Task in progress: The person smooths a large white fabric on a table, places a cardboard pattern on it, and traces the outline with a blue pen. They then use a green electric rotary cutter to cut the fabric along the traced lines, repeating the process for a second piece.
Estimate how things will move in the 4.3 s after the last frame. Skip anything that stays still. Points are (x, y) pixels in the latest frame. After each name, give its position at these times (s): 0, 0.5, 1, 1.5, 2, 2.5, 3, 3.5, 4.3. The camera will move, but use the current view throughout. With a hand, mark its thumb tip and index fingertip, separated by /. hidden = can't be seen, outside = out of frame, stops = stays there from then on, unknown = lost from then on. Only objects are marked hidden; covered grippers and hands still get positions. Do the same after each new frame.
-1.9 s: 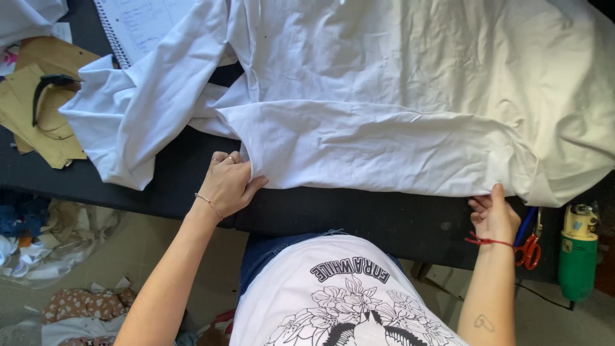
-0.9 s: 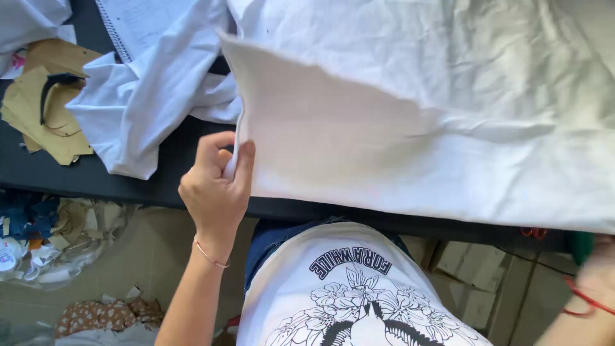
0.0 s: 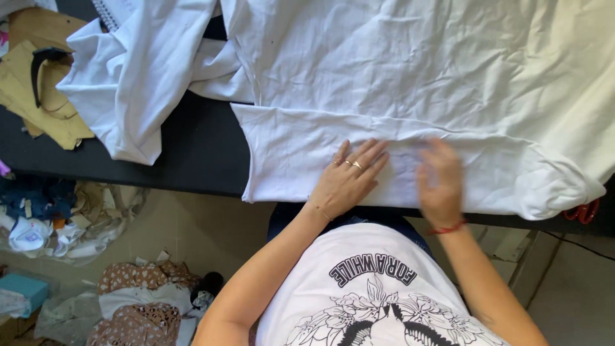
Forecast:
large white fabric: (404, 96) (419, 85) (421, 94) (419, 88) (416, 91) (415, 90) (413, 88) (416, 89) (409, 77)
left hand: (367, 176)/(379, 155) (291, 109)/(281, 94) (276, 108)/(267, 106) (268, 104)/(263, 108) (271, 102)/(265, 106) (272, 102)/(266, 106) (271, 103)/(266, 105) (270, 102)/(265, 106) (252, 195)/(237, 191)
right hand: (420, 165)/(418, 152) (496, 131)/(505, 124) (488, 135)/(501, 132) (484, 129)/(499, 130) (462, 133)/(478, 130) (460, 128)/(471, 126) (465, 124)/(474, 129) (463, 120)/(472, 126) (505, 179)/(510, 161)

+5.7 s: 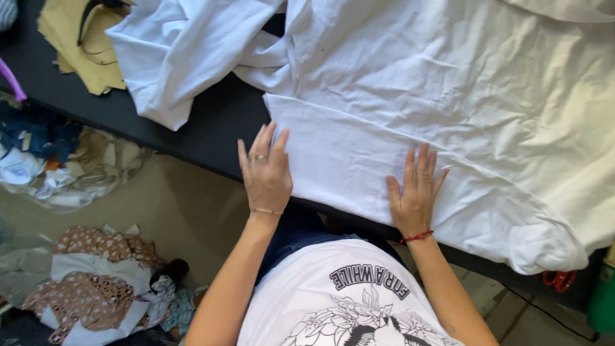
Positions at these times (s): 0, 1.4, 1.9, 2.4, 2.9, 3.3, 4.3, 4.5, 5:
large white fabric: (432, 111) (412, 118) (386, 90) (324, 101) (323, 101) (323, 113) (375, 101) (416, 91) (440, 96)
left hand: (285, 153)/(284, 132) (271, 181)/(264, 185) (277, 174)/(261, 164) (265, 167)/(268, 167) (288, 191)/(282, 173) (273, 201)/(269, 189) (235, 187)/(249, 185) (237, 177)/(241, 174) (338, 140)/(349, 119)
right hand: (387, 176)/(408, 150) (360, 184)/(375, 157) (357, 187)/(365, 159) (293, 181)/(288, 148) (310, 168)/(299, 151) (310, 172)/(299, 153) (301, 177)/(288, 154) (276, 190)/(274, 148) (349, 171)/(350, 153)

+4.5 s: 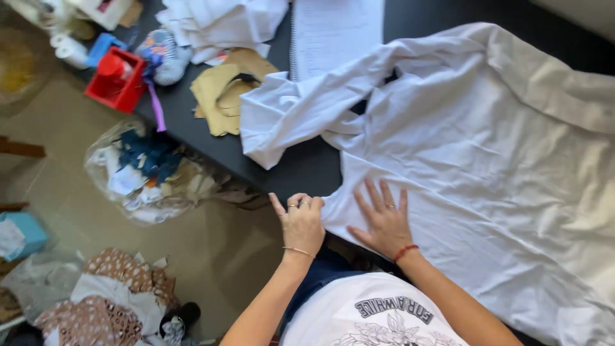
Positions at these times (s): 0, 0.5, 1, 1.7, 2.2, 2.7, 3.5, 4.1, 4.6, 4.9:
large white fabric: (480, 163) (495, 173) (527, 198) (526, 212) (532, 208) (483, 165) (489, 190) stops
brown cardboard pattern: (250, 65) (250, 65) (250, 65) (250, 65) (250, 65) (250, 65) (250, 65) (316, 130) (383, 195) (400, 219)
blue pen with white cap: hidden hidden hidden hidden hidden (548, 285) (423, 209) (449, 223) (456, 231) (454, 232)
left hand: (319, 210)/(325, 207) (404, 196)/(417, 179) (463, 248)/(481, 227) (424, 247)/(435, 235) (409, 270)/(417, 259) (286, 155)/(270, 128) (280, 83)/(276, 49) (254, 60)/(258, 25) (409, 239)/(425, 237) (411, 270)/(426, 259)
right hand: (348, 227)/(354, 191) (409, 224)/(412, 209) (459, 257)/(476, 236) outside unknown

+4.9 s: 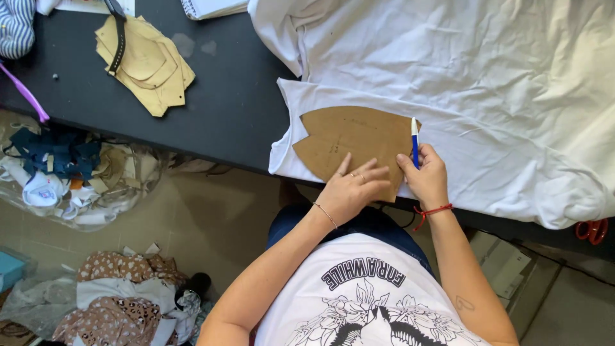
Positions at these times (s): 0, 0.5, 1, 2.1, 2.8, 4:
brown cardboard pattern: (357, 149) (356, 144) (358, 144) (354, 144) (348, 139) (348, 139)
blue pen with white cap: (415, 146) (415, 141) (418, 140) (397, 141) (329, 133) (339, 126)
left hand: (379, 201)/(391, 185) (367, 180)/(374, 153) (367, 179)/(364, 143) (355, 174)/(339, 133) (303, 150)/(286, 130) (315, 140)/(314, 133)
right hand: (397, 155)/(405, 157) (399, 150)/(408, 147) (398, 148)/(412, 140) (381, 151)/(397, 130) (313, 130)/(311, 116) (319, 117)/(335, 124)

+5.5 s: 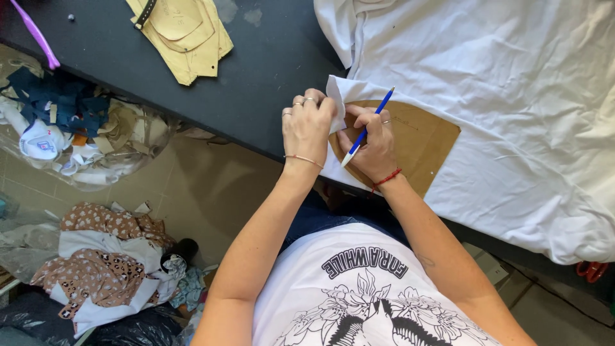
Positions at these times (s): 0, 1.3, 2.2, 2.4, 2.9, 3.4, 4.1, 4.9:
blue pen with white cap: (367, 128) (374, 126) (374, 85) (395, 102) (471, 132) (482, 172) (475, 223) (435, 202)
left hand: (322, 111)/(332, 114) (344, 167)/(351, 147) (352, 153)/(352, 147) (361, 146)/(356, 143) (384, 165)/(384, 122) (430, 175)/(452, 144) (409, 188)/(442, 151) (336, 142)/(348, 148)
right hand: (339, 129)/(355, 128) (346, 134)/(347, 126) (354, 99)/(355, 93) (370, 102)/(372, 97) (451, 121)/(455, 117) (486, 158)/(490, 151) (465, 211)/(465, 205) (421, 202)/(416, 199)

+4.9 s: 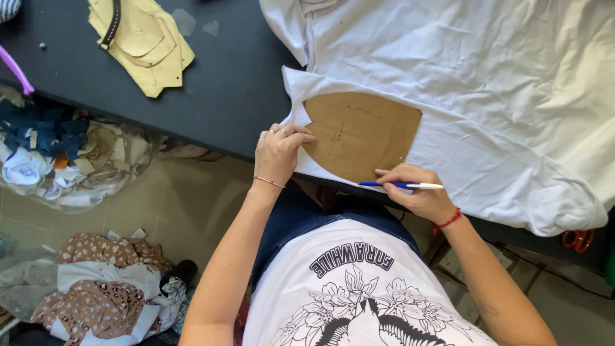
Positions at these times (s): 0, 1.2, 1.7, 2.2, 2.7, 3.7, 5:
large white fabric: (452, 86) (452, 86) (452, 86) (452, 86) (452, 86) (452, 86) (447, 60)
brown cardboard pattern: (360, 136) (394, 120) (525, 41) stops
blue pen with white cap: (401, 185) (483, 171) stops
green electric rotary cutter: hidden outside (482, 291) (410, 248) (406, 234) (430, 150) (427, 94)
left hand: (298, 139)/(311, 143) (345, 131)/(340, 139) (435, 123)/(430, 97) (375, 193)/(387, 189) (373, 191)/(382, 189) (375, 180)/(370, 181) (281, 147)/(270, 138)
right hand: (382, 184)/(377, 182) (608, 245)/outside (453, 285)/(453, 273) (378, 242)/(406, 242) (384, 226)/(410, 228) (409, 150)/(434, 148) (436, 118)/(430, 93)

